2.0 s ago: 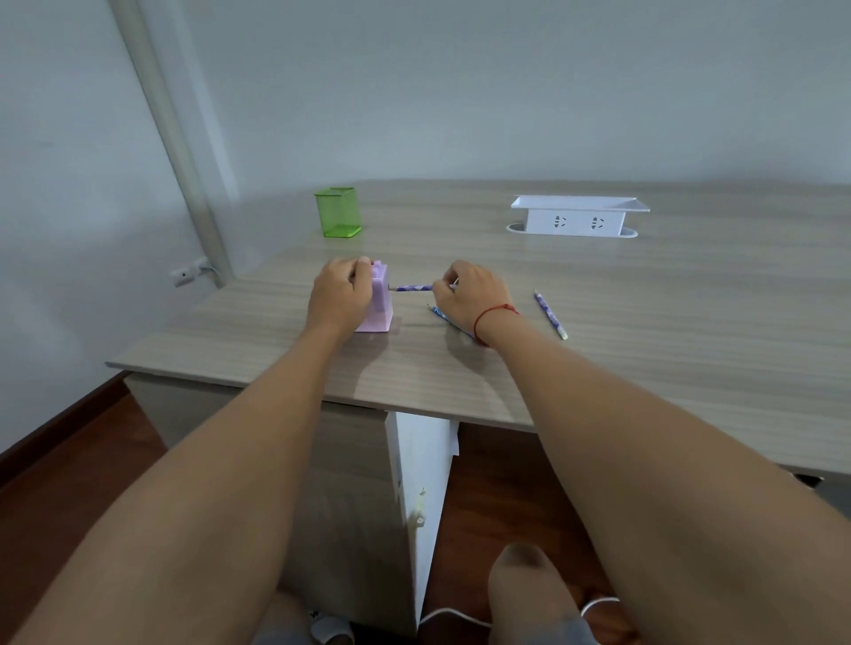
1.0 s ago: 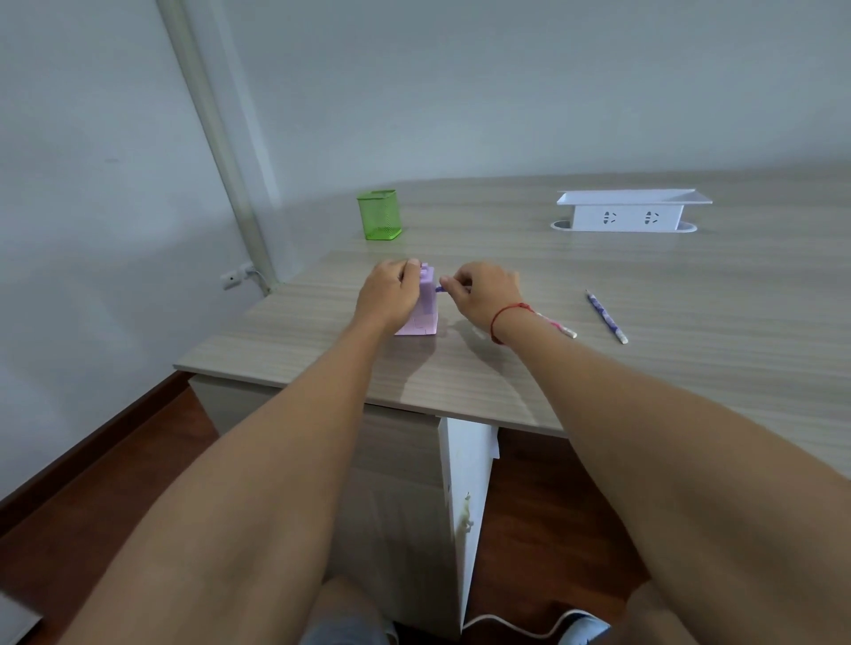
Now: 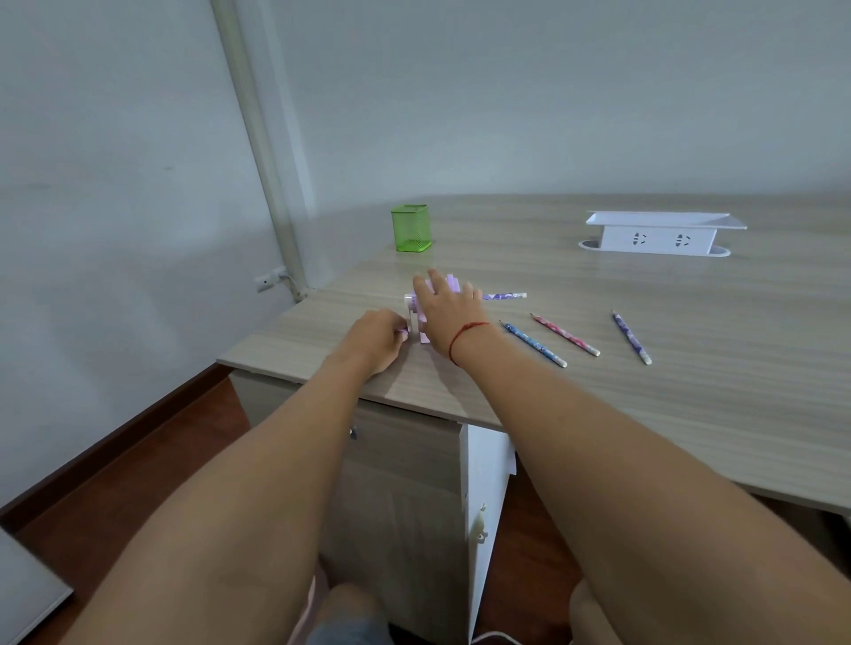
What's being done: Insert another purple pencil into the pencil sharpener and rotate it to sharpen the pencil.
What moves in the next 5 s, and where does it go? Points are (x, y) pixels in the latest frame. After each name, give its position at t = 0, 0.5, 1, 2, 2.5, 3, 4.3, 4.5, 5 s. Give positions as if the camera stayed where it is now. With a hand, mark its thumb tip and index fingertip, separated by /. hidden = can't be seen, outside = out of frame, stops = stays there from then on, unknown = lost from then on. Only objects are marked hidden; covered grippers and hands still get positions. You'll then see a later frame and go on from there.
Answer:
left hand: (397, 330)/(402, 342) (392, 308)/(398, 313) (393, 279)/(390, 292) (401, 312)/(402, 312) (389, 283)/(387, 286) (396, 308)/(399, 309) (400, 296)/(399, 299) (402, 277)/(393, 286) (394, 288)/(392, 291)
right hand: (431, 318)/(424, 276) (431, 308)/(422, 282) (428, 312)/(420, 286) (428, 294)/(424, 282) (426, 300)/(421, 288) (425, 297)/(421, 281) (429, 289)/(422, 276) stops

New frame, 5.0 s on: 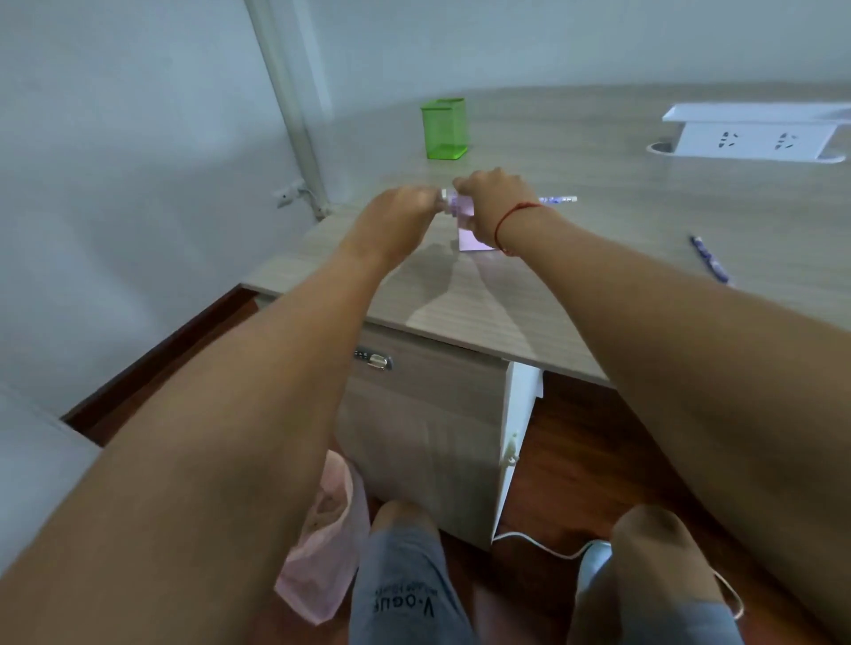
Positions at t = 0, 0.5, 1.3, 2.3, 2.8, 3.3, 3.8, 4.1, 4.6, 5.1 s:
left hand: (432, 203)/(429, 207) (437, 228)/(434, 232) (428, 237)/(426, 241) (436, 227)/(427, 231) (439, 185)/(423, 191) (437, 186)/(420, 195) (435, 225)/(434, 227) (438, 170)/(421, 177) (430, 228)/(424, 232) (439, 160)/(423, 162)
right hand: (469, 205)/(466, 196) (468, 207)/(463, 186) (460, 202)/(464, 188) (463, 199)/(461, 182) (474, 195)/(461, 181) (465, 193)/(465, 185) (467, 198)/(459, 183) (469, 188)/(462, 180) stops

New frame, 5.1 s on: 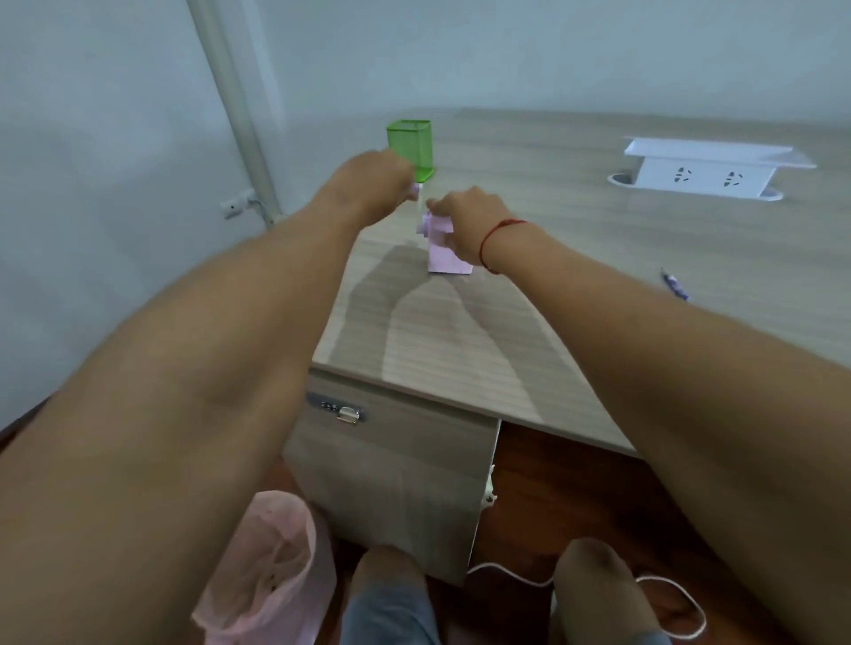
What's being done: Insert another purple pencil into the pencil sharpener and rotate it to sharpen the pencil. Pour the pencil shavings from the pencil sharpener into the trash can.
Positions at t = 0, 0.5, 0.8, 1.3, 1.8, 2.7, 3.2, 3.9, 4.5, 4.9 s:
lilac crank pencil sharpener: (445, 242) (441, 243) (442, 242) (441, 244) (435, 241) (472, 240) (486, 242) (475, 255) (462, 266) (463, 260)
purple patterned pencil: (529, 229) (529, 229) (529, 229) (529, 229) (529, 229) (503, 234) (524, 229) (647, 248) (641, 294) (637, 323)
left hand: (411, 191)/(394, 191) (410, 267)/(403, 267) (399, 219)/(391, 221) (403, 195)/(387, 205) (404, 250)/(398, 255) (457, 206)/(463, 221) (481, 197)/(476, 221) (464, 207)/(459, 237) (450, 219)/(455, 243) (452, 220)/(461, 231)
right hand: (442, 224)/(435, 209) (443, 230)/(431, 211) (448, 224)/(431, 208) (445, 223)/(432, 211) (440, 230)/(418, 189) (517, 223)/(508, 217) (539, 221)/(528, 218) (628, 260)/(647, 261) (522, 279)/(544, 228) (465, 303)/(474, 287)

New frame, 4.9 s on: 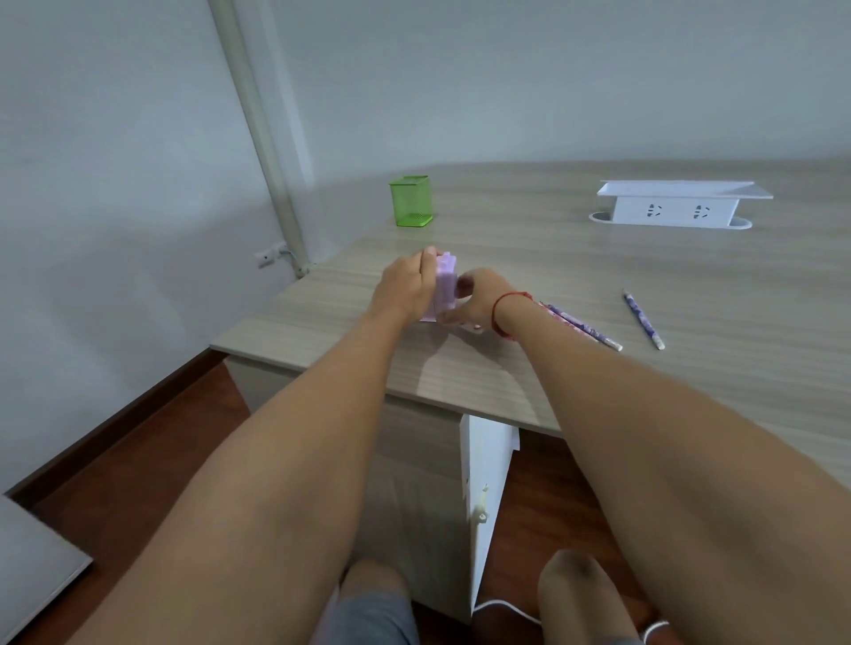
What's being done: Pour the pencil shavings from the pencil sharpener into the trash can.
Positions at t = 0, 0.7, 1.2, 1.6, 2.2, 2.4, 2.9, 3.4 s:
translucent pink shavings tray: hidden (498, 280) (408, 217) (177, 297) (122, 523) (169, 549) (223, 565) (231, 555)
left hand: (427, 252)/(439, 262) (427, 246)/(438, 252) (376, 214)/(388, 215) (137, 305)/(161, 290) (107, 537)/(107, 518) (155, 560)/(152, 544) (209, 564)/(224, 578) (215, 540)/(216, 568)
right hand: (441, 321)/(452, 308) (508, 299)/(515, 273) (406, 239)/(424, 227) (153, 323)/(197, 294) (129, 540)/(140, 528) (169, 563)/(184, 552) (223, 551)/(235, 551) (224, 531)/(267, 529)

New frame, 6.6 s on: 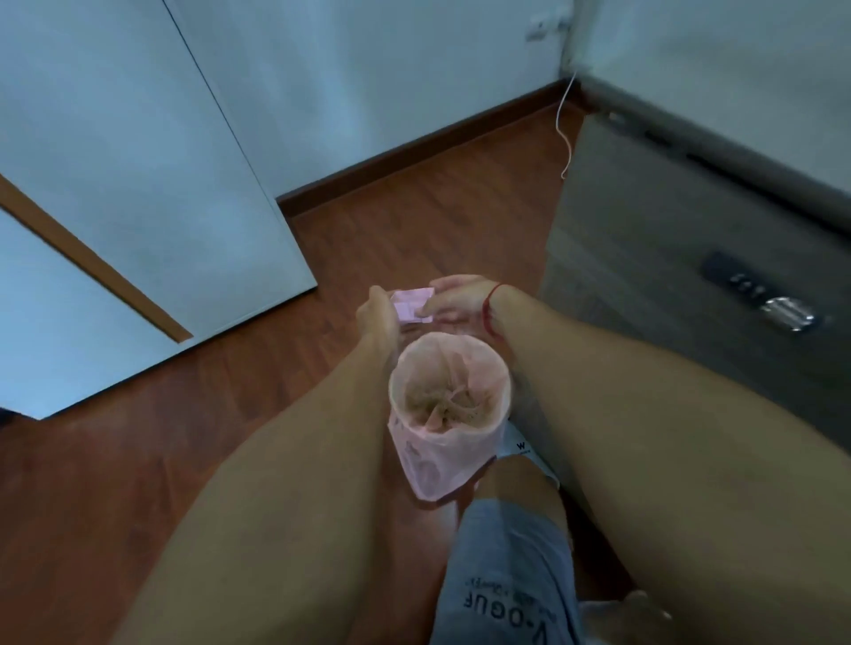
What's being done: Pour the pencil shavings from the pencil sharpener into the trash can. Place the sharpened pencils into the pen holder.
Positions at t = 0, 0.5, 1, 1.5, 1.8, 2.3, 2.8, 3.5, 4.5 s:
translucent pink shavings tray: (412, 306) outside hidden outside outside outside outside hidden outside
left hand: (383, 299)/(414, 299) outside unknown
right hand: (421, 316)/(420, 293) outside unknown

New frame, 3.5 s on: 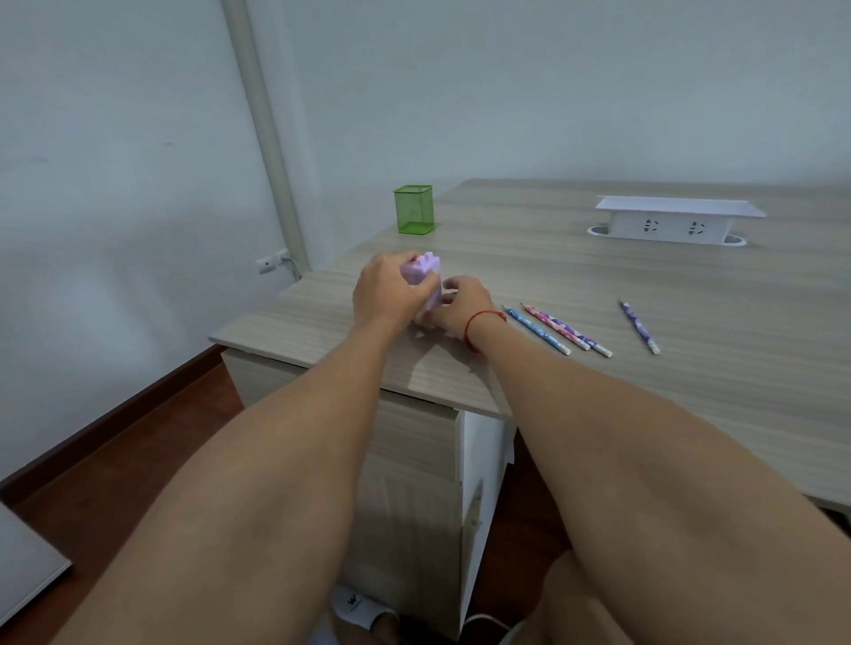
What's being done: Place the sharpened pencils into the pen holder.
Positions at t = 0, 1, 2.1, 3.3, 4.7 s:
purple patterned pencil: (578, 335) (578, 335) (589, 308) (438, 139) hidden
blue patterned pencil: (537, 331) (537, 331) hidden (388, 137) (425, 181)
left hand: (437, 267)/(423, 265) (531, 311)/(499, 303) (500, 315)/(497, 309) (387, 127)/(384, 126) (546, 152)/(510, 152)
right hand: (415, 315)/(437, 297) (566, 316)/(572, 320) (587, 309)/(606, 317) (438, 141)/(439, 144) (600, 122)/(615, 122)

